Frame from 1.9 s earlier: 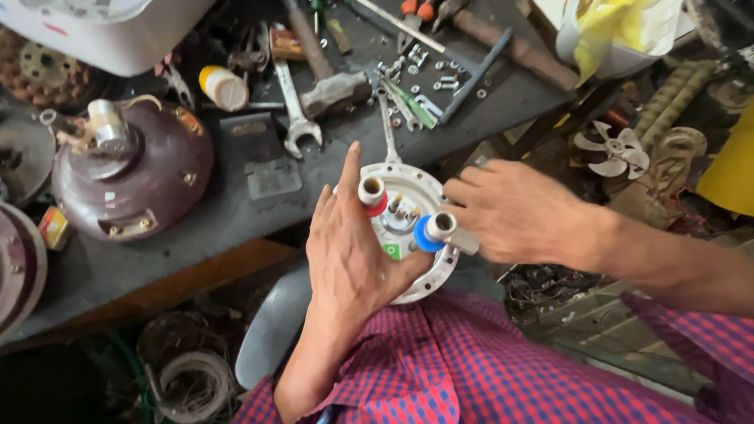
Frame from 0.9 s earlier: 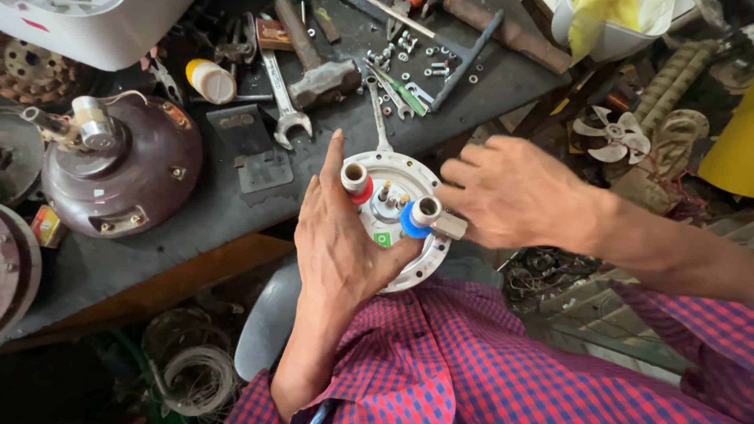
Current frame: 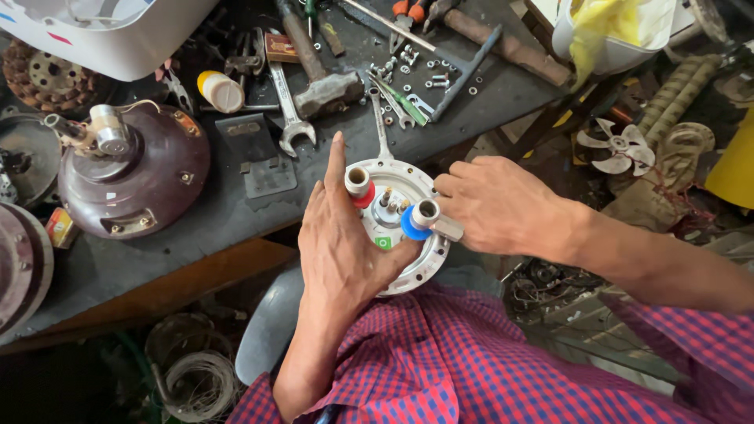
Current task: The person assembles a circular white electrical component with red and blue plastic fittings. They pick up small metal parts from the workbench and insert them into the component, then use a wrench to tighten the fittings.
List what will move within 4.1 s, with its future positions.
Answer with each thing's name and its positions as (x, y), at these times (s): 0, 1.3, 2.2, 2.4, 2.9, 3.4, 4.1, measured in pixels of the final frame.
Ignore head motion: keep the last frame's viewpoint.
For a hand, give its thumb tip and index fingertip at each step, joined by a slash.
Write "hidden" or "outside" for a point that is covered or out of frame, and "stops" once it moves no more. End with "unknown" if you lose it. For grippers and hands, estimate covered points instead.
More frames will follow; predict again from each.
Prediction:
round white-lidded heater tank with red and blue fittings: (383, 226) (375, 230) (351, 226) (349, 228) (353, 216) (364, 209) (363, 214)
left hand: (418, 232)/(330, 136) (415, 259)/(301, 135) (407, 264)/(424, 202) (403, 263)/(424, 204) (397, 262)/(420, 192) (419, 260)/(424, 196) (421, 260)/(425, 198)
right hand: (456, 226)/(454, 215) (458, 245)/(441, 239) (434, 179)/(442, 151) (426, 74)/(421, 59) (441, 87)/(441, 72) (435, 232)/(449, 205) (436, 225)/(457, 199)

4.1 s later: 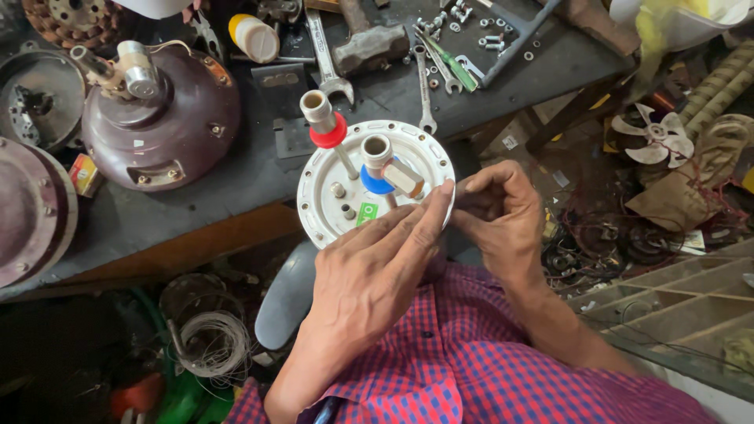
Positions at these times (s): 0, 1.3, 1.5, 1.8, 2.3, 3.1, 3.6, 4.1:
left hand: (432, 247)/(444, 183) (429, 247)/(445, 188) (431, 246)/(444, 186) (433, 248)/(444, 188) (431, 263)/(429, 189) (427, 259)/(446, 193) (424, 250)/(445, 183) (429, 251)/(449, 180)
right hand: (450, 211)/(475, 186) (454, 199)/(461, 159) (452, 194)/(458, 164) (448, 221)/(463, 165) (448, 214)/(484, 157) (443, 215)/(472, 160) (443, 213)/(474, 158) (443, 214)/(467, 165)

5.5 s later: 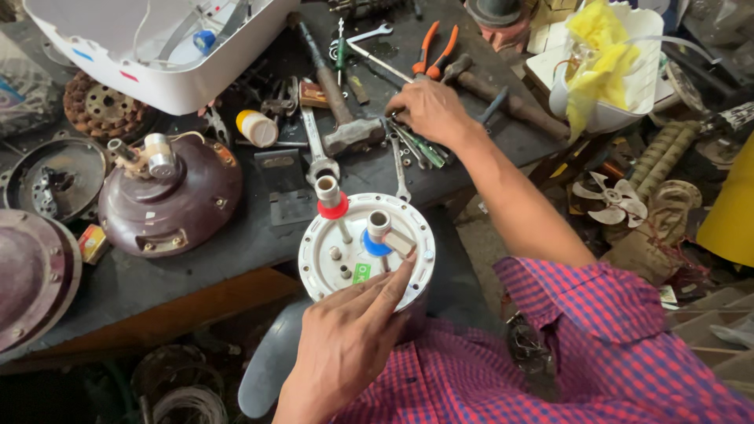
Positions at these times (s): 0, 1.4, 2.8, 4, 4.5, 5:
round white-lidded heater tank with red and blue fittings: (366, 256) (386, 267) (386, 267) (392, 264) stops
small steel bolt: hidden (348, 146) (380, 149) (332, 233) (335, 229) (339, 225)
left hand: (403, 318)/(409, 254) (343, 142)/(295, 87) (335, 158)/(308, 114) (333, 248)/(312, 210) (329, 246)/(309, 210) (331, 247)/(306, 209)
right hand: (398, 116)/(391, 109) (355, 154)/(350, 137) (383, 156)/(381, 140) (367, 218)/(337, 221) (350, 222)/(338, 217) (350, 220)/(337, 210)

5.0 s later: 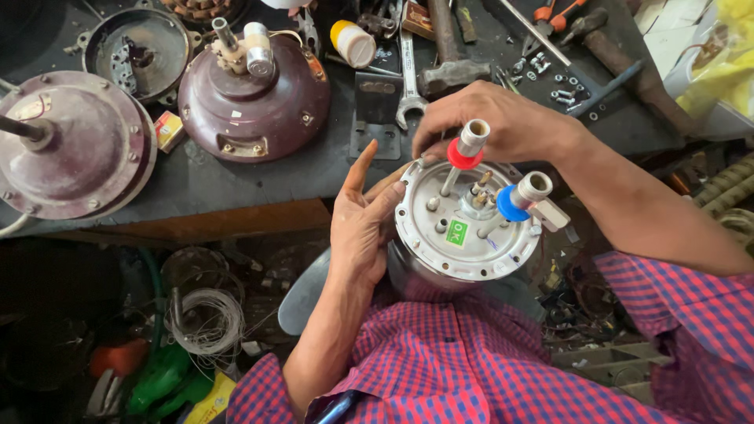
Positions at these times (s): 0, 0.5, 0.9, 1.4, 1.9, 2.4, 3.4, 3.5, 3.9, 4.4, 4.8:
round white-lidded heater tank with red and blue fittings: (468, 216) (469, 210) (469, 210) (469, 210) (469, 210) (470, 223) (445, 289) (448, 291) (453, 287) (483, 259) (481, 227)
small steel bolt: (416, 165) (425, 155) (425, 155) (425, 155) (425, 155) (398, 213) (368, 274) (370, 274) (376, 269) (410, 232) (416, 196)
small steel nut: hidden (367, 188) (366, 160) hidden hidden hidden hidden hidden hidden hidden hidden
small steel bolt: hidden hidden hidden (426, 111) (460, 103) (516, 150) hidden hidden hidden hidden hidden
left hand: (400, 187)/(376, 143) (340, 151)/(361, 127) (313, 117)/(356, 91) (338, 78)/(374, 51) (426, 125)/(404, 85) (440, 152)/(429, 100) (455, 227)/(440, 128) (457, 227)/(437, 128) (466, 225)/(446, 121) (511, 197)/(504, 99) (518, 168)/(521, 102)
right hand: (430, 163)/(418, 149) (422, 140)/(410, 127) (415, 150)/(395, 134) (406, 141)/(397, 124) (462, 110)/(461, 98) (523, 151)/(516, 146) (458, 212)/(445, 202) (465, 218)/(450, 203) (468, 216)/(454, 202) (498, 192)/(487, 182) (506, 172)/(493, 164)

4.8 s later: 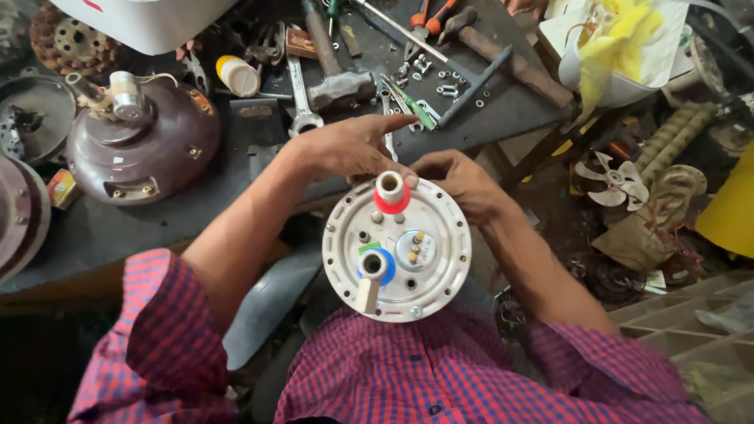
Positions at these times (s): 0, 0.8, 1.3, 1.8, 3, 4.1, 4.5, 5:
round white-lidded heater tank with red and blue fittings: (397, 249) (378, 239) stops
small steel bolt: (330, 228) (315, 221) stops
left hand: (415, 188)/(418, 117) (386, 184)/(396, 131) (391, 186)/(403, 133) (391, 186)/(406, 132) (392, 184)/(405, 132) (391, 182)/(403, 130) (392, 180)/(404, 130) (390, 185)/(399, 126)
right hand: (419, 187)/(408, 180) (401, 180)/(387, 183) (402, 186)/(392, 185) (403, 186)/(396, 184) (400, 182)/(387, 182) (399, 182)/(387, 182) (399, 179)/(389, 184) (400, 186)/(390, 181)

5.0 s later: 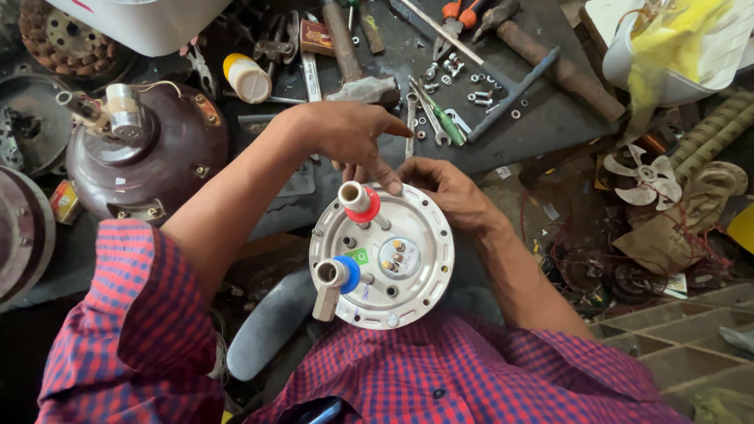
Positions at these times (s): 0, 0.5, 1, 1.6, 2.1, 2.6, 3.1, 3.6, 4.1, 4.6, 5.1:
round white-lidded heater tank with red and blue fittings: (382, 254) (380, 254) (378, 254) (386, 253) (397, 281) (397, 297) (390, 299) (384, 305) (385, 304) (385, 308) (391, 252)
small steel bolt: (317, 233) (316, 233) (313, 234) (321, 231) (324, 292) (325, 315) (318, 317) (315, 321) (315, 321) (316, 324) (323, 262)
left hand: (394, 199)/(406, 130) (392, 196)/(358, 163) (389, 197)/(357, 161) (403, 190)/(373, 163) (415, 219)/(393, 149) (406, 236)/(388, 154) (397, 237)/(379, 150) (391, 242)/(381, 151) (395, 242)/(383, 151) (391, 242)/(378, 151) (406, 189)/(398, 120)
right hand: (404, 196)/(395, 189) (402, 190)/(389, 190) (399, 193)/(388, 190) (410, 200)/(398, 191) (417, 226)/(413, 213) (412, 223)/(406, 228) (402, 229)/(398, 228) (406, 233)/(395, 232) (409, 233)/(396, 232) (400, 236)/(391, 233) (437, 62)/(422, 49)

